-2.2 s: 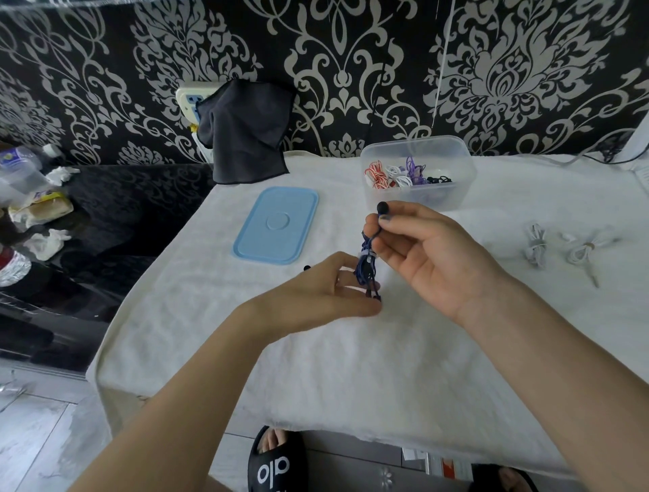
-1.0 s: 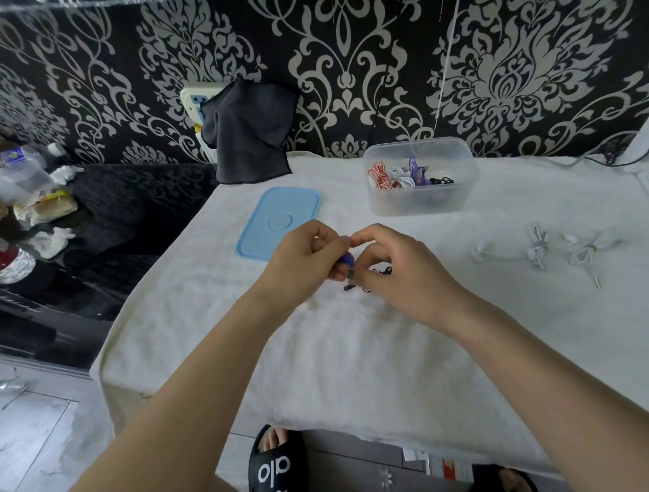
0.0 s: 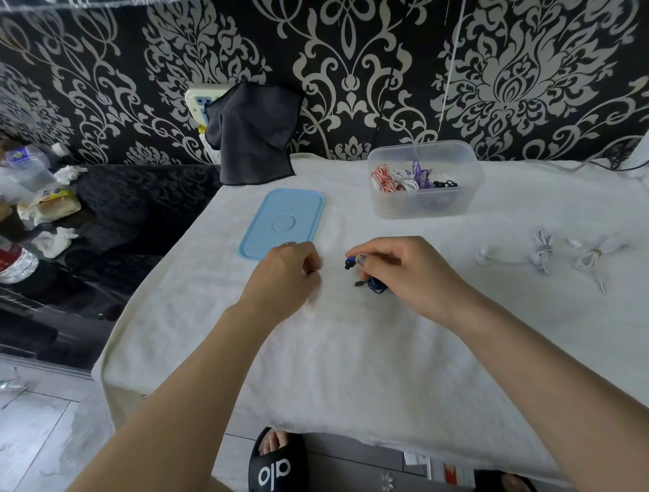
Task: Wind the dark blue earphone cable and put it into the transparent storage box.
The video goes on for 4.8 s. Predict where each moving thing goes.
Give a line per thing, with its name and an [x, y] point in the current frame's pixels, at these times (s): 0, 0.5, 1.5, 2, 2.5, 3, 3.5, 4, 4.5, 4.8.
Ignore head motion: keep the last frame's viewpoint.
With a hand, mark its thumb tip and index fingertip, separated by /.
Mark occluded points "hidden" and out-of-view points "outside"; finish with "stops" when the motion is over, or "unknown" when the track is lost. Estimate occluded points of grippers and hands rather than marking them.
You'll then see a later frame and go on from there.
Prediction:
dark blue earphones: [373, 281] [379, 273] [371, 289] [379, 295] [409, 310] [389, 308] [382, 309] [377, 309] [382, 301] [381, 279]
small black ear tip: hidden hidden [355, 247] [355, 244] [358, 247] [361, 239] [362, 233] [358, 229] [355, 223] [350, 217]
left hand: [310, 273]/[313, 272] [352, 262]/[352, 261] [343, 260]/[354, 246] [349, 253]/[357, 241] [352, 255]/[345, 243] [353, 248]/[354, 244] [352, 243]/[353, 238] [355, 237]/[356, 230] [345, 227]/[351, 221] [337, 220]/[345, 219]
right hand: [362, 259]/[348, 257] [373, 239]/[361, 235] [372, 241]/[368, 245] [368, 243]/[362, 251] [368, 244]/[368, 255] [366, 239]/[361, 245] [366, 232]/[370, 241] [364, 229]/[335, 237] [375, 218]/[355, 229] [371, 236]/[352, 227]

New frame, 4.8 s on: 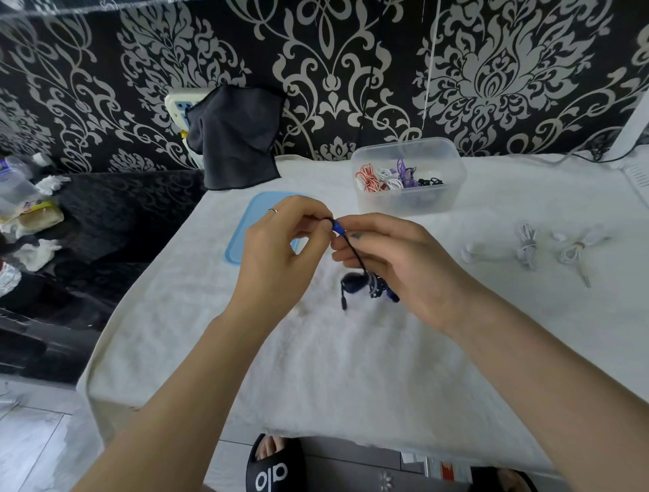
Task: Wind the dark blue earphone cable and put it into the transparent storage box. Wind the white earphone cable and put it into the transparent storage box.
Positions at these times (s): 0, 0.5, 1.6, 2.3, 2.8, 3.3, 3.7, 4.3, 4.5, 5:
dark blue earphones: [363, 282] [352, 269] [405, 159] [375, 182] [375, 174] stops
white earphones with grey strap: [526, 246] [526, 246] [526, 246] [526, 246] [476, 255] [434, 263] [405, 269] [429, 264] [421, 252] [422, 302]
left hand: [318, 223]/[326, 222] [318, 223]/[326, 223] [358, 146]/[368, 143] [350, 164]/[350, 160] [377, 252]/[371, 234] [348, 286]/[335, 264] [341, 286]/[327, 265] [363, 258]/[357, 243] [377, 250]/[378, 230] [309, 272]/[321, 269]
right hand: [353, 238]/[333, 230] [340, 282]/[344, 241] [404, 145]/[400, 149] [387, 163]/[373, 171] [477, 253]/[471, 233] [424, 255]/[417, 235] [425, 284]/[399, 252] [424, 208]/[415, 220] [417, 201]/[402, 205] [371, 266]/[364, 265]

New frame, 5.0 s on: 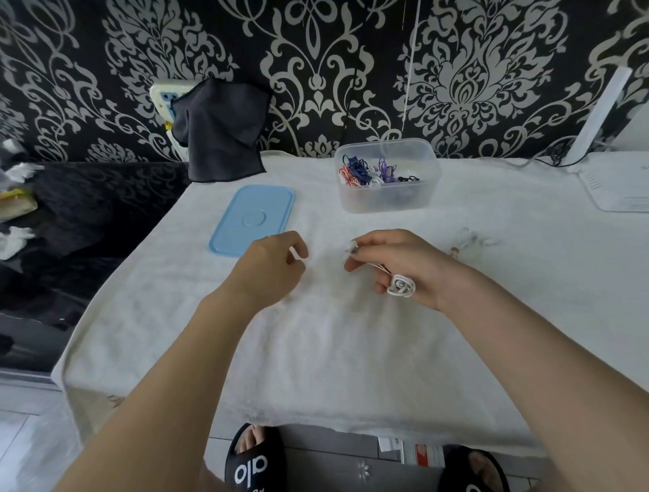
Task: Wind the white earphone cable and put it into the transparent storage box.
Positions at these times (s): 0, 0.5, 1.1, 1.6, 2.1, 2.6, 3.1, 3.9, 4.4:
white earphones with grey strap: [399, 283] [375, 301] [378, 297] [379, 289] [380, 285] [387, 276] [394, 272] [393, 269] [359, 293]
left hand: [293, 260]/[305, 258] [249, 258]/[273, 258] [286, 259]/[290, 261] [312, 235]/[313, 232] [309, 234]/[314, 228] [316, 222]/[324, 219] [315, 223]/[322, 220] [337, 259]/[337, 254] [306, 252]/[307, 243]
right hand: [353, 254]/[346, 254] [338, 250]/[337, 254] [332, 244]/[330, 245] [332, 230]/[328, 228] [335, 224]/[332, 227] [334, 221]/[330, 222] [330, 222]/[328, 221] [337, 216]/[336, 209] [315, 241]/[320, 252]

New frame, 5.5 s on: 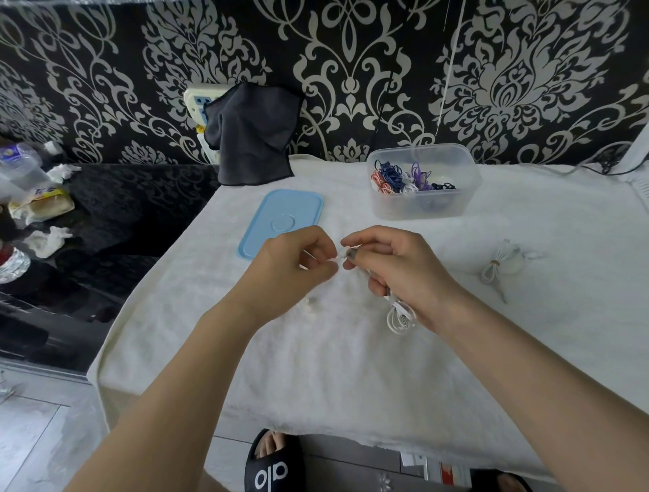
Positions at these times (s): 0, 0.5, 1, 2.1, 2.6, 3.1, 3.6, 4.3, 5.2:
white earphones with grey strap: [399, 312] [405, 314] [409, 306] [426, 287] [424, 289] [421, 286] [377, 273] [390, 216] [440, 180]
left hand: [330, 266]/[331, 260] [337, 262]/[344, 253] [339, 252]/[344, 246] [343, 232]/[350, 230] [343, 234]/[347, 237] [356, 224]/[370, 250] [364, 219]/[362, 228] [371, 200]/[370, 212] [415, 170]/[427, 166]
right hand: [352, 253]/[344, 246] [359, 247]/[355, 246] [361, 245]/[357, 241] [358, 239]/[353, 236] [356, 240]/[352, 238] [363, 240]/[356, 231] [370, 243]/[364, 245] [404, 221]/[396, 210] [459, 175]/[447, 175]

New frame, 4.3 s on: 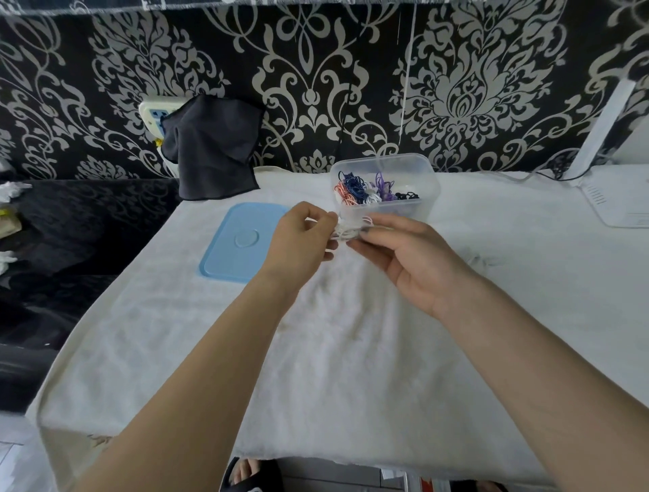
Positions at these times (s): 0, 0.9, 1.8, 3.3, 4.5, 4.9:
white earphones with grey strap: [350, 229] [400, 190] [400, 196] stops
white earphones with tan tie: [479, 262] [479, 262] [358, 256] [319, 293] [334, 305] [338, 298]
left hand: [330, 213]/[329, 225] [376, 181]/[388, 177] [354, 313]/[345, 246] [266, 280]/[271, 285] [295, 277]/[297, 280] [298, 273]/[303, 276]
right hand: [362, 234]/[356, 223] [417, 185]/[408, 185] [360, 270]/[362, 263] [320, 292]/[312, 291] [319, 281]/[309, 277] [312, 276]/[309, 275]

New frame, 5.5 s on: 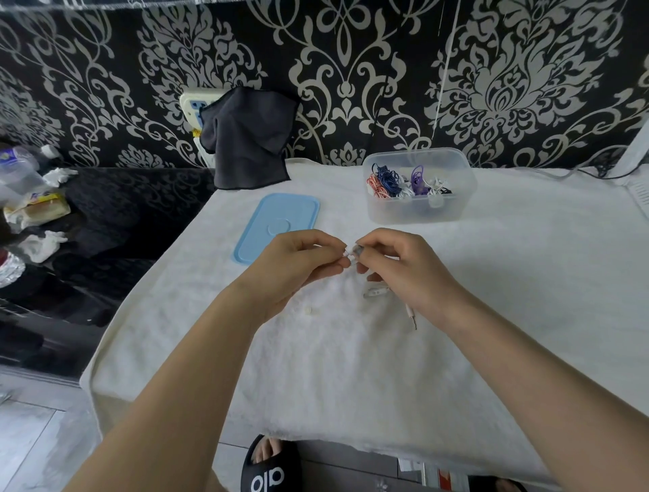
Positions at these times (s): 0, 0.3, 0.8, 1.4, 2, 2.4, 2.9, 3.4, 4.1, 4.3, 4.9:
white earphones with tan tie: [380, 288] [383, 286] [384, 281] [385, 283] [383, 280] [381, 280] [379, 279] [391, 290] [382, 282] [384, 289] [375, 303]
left hand: [337, 253]/[345, 254] [337, 254]/[345, 250] [339, 252]/[346, 250] [340, 254]/[338, 249] [342, 253]/[342, 249] [341, 253]/[343, 247] [340, 249]/[341, 244] [318, 260]/[321, 254] [356, 275]/[355, 280] [338, 260]/[347, 271] [309, 274]/[311, 282]
right hand: [358, 248]/[351, 256] [361, 249]/[358, 248] [361, 245]/[359, 242] [362, 250]/[350, 240] [363, 245]/[358, 241] [363, 245]/[363, 244] [361, 244]/[364, 246] [363, 254]/[364, 249] [362, 248]/[357, 238] [361, 256]/[354, 240] [341, 265]/[341, 272]

